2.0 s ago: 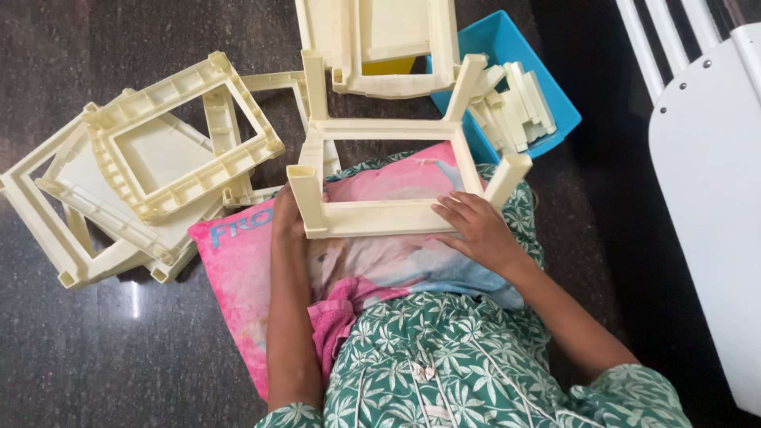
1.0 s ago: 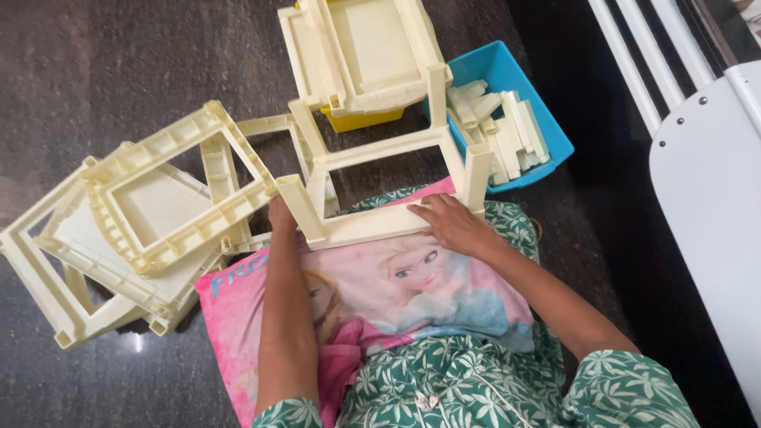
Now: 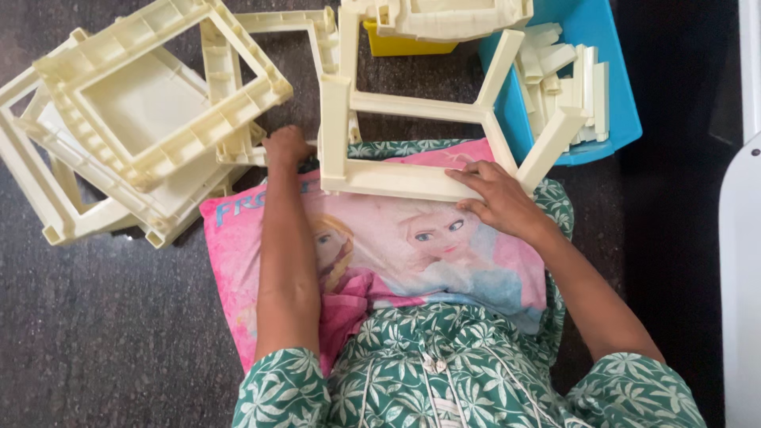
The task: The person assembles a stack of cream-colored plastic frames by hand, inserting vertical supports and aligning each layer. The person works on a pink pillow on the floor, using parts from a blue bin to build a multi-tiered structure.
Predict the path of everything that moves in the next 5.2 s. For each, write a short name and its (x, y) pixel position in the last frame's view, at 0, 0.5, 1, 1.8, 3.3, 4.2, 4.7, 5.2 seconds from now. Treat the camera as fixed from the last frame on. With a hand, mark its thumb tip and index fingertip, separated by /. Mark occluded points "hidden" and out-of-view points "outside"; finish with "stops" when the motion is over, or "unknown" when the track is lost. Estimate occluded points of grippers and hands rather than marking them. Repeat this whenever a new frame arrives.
cream plastic base frame with four posts: (422, 140) (446, 160) (416, 175) (418, 164) (394, 100) (380, 122) (376, 119) (376, 129)
cream rectangular plastic frame: (274, 86) (249, 149) (211, 276) (197, 300) (163, 290) (132, 292) (33, 267) (319, 111)
left hand: (314, 149)/(298, 139) (266, 188)/(258, 185) (189, 282)/(197, 293) (217, 364)/(190, 314) (191, 288)/(158, 265) (132, 312)/(87, 288) (33, 260)/outside (144, 120)/(186, 115)
right hand: (458, 210)/(447, 173) (484, 217)/(469, 175) (457, 214)/(438, 174) (431, 209)/(422, 173) (393, 149)/(384, 133) (409, 170)/(396, 163) (406, 164)/(396, 155) (460, 98)/(443, 81)

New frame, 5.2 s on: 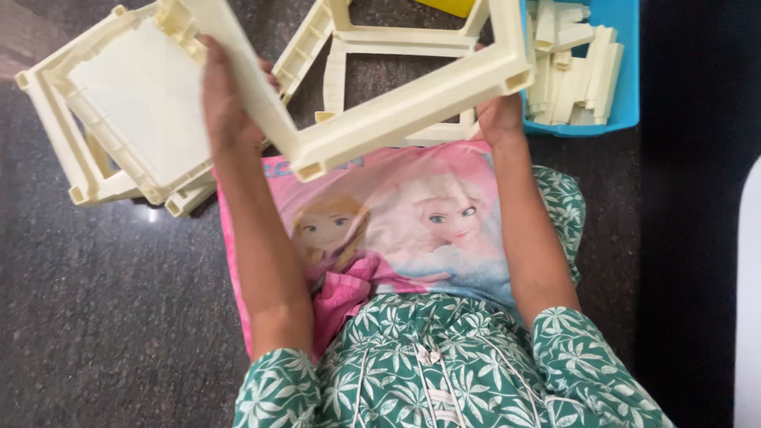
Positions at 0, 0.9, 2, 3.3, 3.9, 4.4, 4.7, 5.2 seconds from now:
cream rectangular plastic frame: (369, 53) (428, 58) (422, 65) (435, 57) (423, 74) (423, 71) (421, 74) (415, 67)
left hand: (203, 41)/(239, 44) (330, 81)/(322, 58) (329, 90)/(323, 79) (345, 95)/(337, 67) (377, 32)/outside (372, 45)/outside (371, 51)/outside (359, 94)/(330, 46)
right hand: (508, 63)/(492, 44) (536, 87)/(538, 71) (519, 97)/(525, 82) (514, 103)/(539, 77) (496, 108)/(518, 75) (488, 50)/(523, 12) (487, 44)/(513, 4) (481, 82)/(515, 47)

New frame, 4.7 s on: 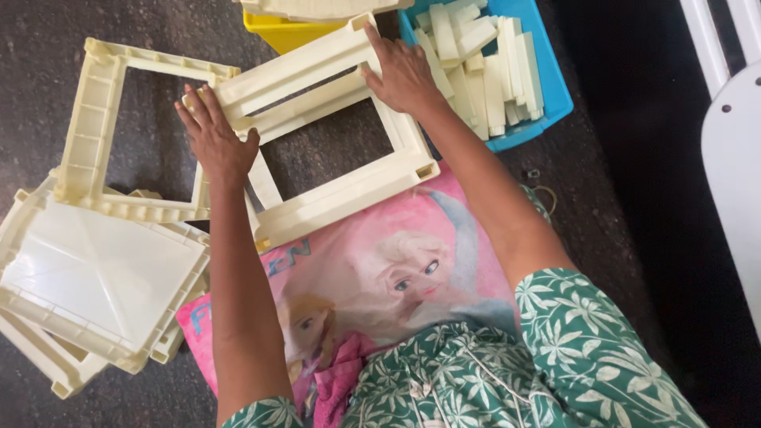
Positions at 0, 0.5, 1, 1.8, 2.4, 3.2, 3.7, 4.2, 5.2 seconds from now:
cream plastic support post: hidden hidden (475, 20) (436, 35) (286, 180) outside outside outside outside
cream plastic support post: hidden hidden (456, 22) (416, 51) (272, 214) (258, 164) (256, 165) (247, 160) (247, 170)
left hand: (253, 131)/(200, 85) (260, 186)/(203, 158) (261, 185)/(217, 158) (279, 173)/(239, 145) (302, 189)/(291, 173) (298, 183)/(290, 180) stops
right hand: (366, 72)/(371, 20) (374, 125)/(391, 74) (450, 50)/(487, 21) (444, 61)/(455, 29) (328, 204)/(306, 169) outside outside outside (376, 13)/outside

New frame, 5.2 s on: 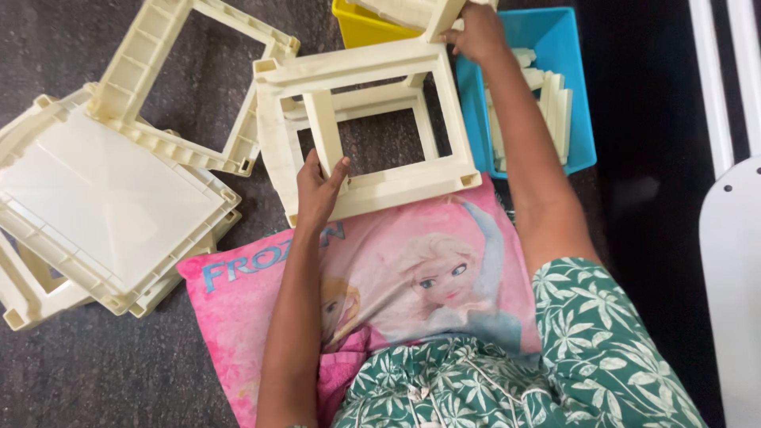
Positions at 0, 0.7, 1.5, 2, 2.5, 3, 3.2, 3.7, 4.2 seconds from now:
cream plastic support post: (323, 131) (301, 103) (258, 56) (276, 34) stops
cream plastic support post: hidden hidden hidden hidden hidden hidden hidden (506, 92) (447, 141)
cream plastic support post: hidden hidden hidden hidden hidden (496, 93) (501, 95) (506, 83) (474, 122)
left hand: (346, 156)/(339, 154) (326, 145)/(308, 124) (385, 173)/(374, 177) (385, 173)/(370, 178) (378, 170)/(364, 165) (374, 166)/(362, 159) (372, 166)/(362, 165) (372, 168)/(362, 166) (390, 177)/(383, 156)
right hand: (443, 34)/(451, 13) (333, 137)/(331, 111) (275, 63)/(285, 44) (368, 72)/(373, 47) (496, 139)/(512, 134) (511, 82)/(508, 86) (505, 74)/(504, 77) (506, 74)/(512, 71) (477, 168)/(466, 144)

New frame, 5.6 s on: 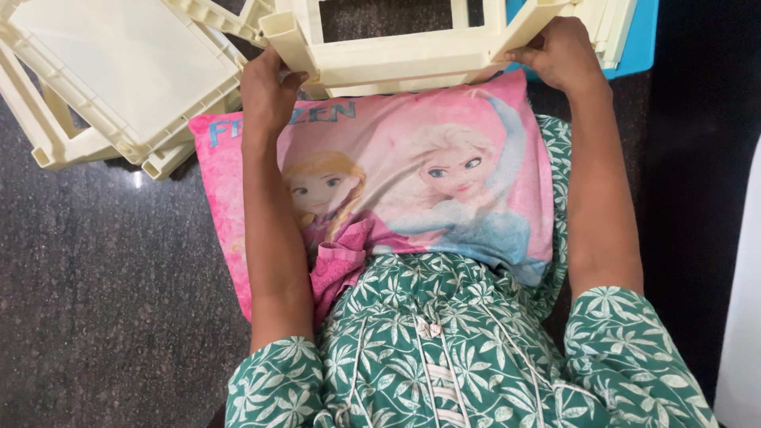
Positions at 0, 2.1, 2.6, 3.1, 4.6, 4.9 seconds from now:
left hand: (302, 75)/(296, 53) outside unknown
right hand: (511, 57)/(518, 36) outside outside outside outside outside

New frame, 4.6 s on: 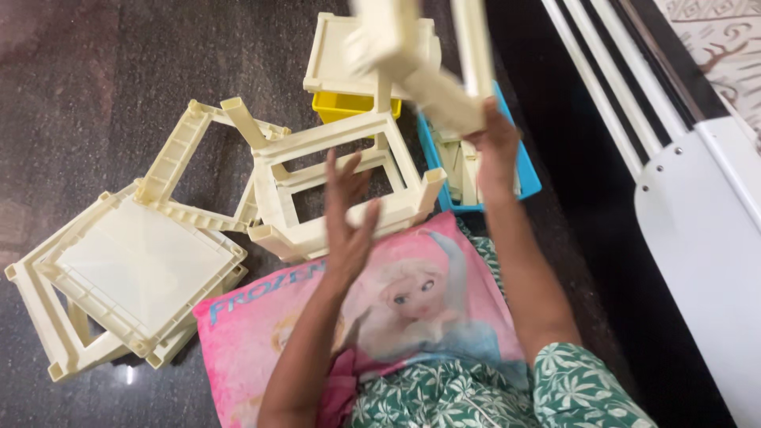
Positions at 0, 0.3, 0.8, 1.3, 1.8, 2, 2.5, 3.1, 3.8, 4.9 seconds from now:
cream rectangular plastic frame: (428, 48) (283, 95) (326, 146) (324, 113) (325, 129) stops
left hand: (372, 205)/(330, 160) (366, 180)/(328, 148) (221, 198)/(241, 178) (237, 196)/(215, 171) (242, 200)/(231, 181) (243, 203)/(234, 184) (243, 208)/(237, 187) (244, 210)/(237, 185) stops
right hand: (491, 106)/(469, 111) (411, 182)/(401, 167) (471, 139)/(468, 124) (441, 125)/(443, 108) (428, 136)/(431, 119) (427, 136)/(430, 119) (434, 141)/(436, 126) stops

